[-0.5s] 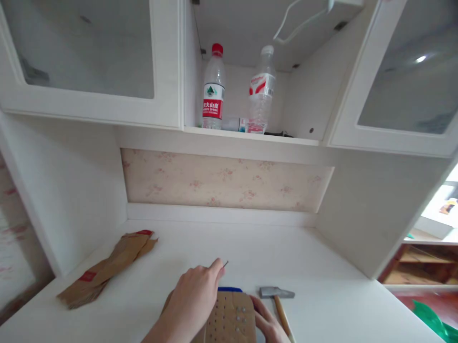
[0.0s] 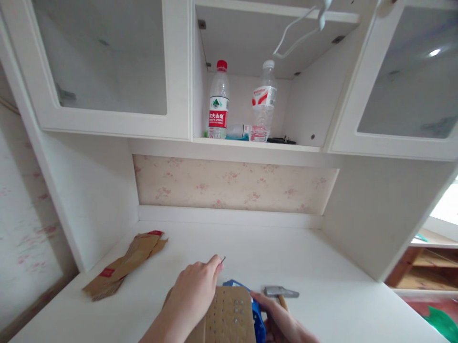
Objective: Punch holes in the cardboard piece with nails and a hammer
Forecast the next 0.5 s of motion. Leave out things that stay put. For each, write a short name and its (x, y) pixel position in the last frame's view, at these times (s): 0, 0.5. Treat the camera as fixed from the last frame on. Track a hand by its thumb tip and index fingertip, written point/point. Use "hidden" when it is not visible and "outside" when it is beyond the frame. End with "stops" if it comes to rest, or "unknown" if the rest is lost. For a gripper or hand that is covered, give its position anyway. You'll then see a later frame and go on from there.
perforated cardboard piece: (217, 315) (227, 322)
thin metal nails: (223, 260) (232, 278)
left hand: (218, 268)/(218, 274) (229, 281)/(230, 287)

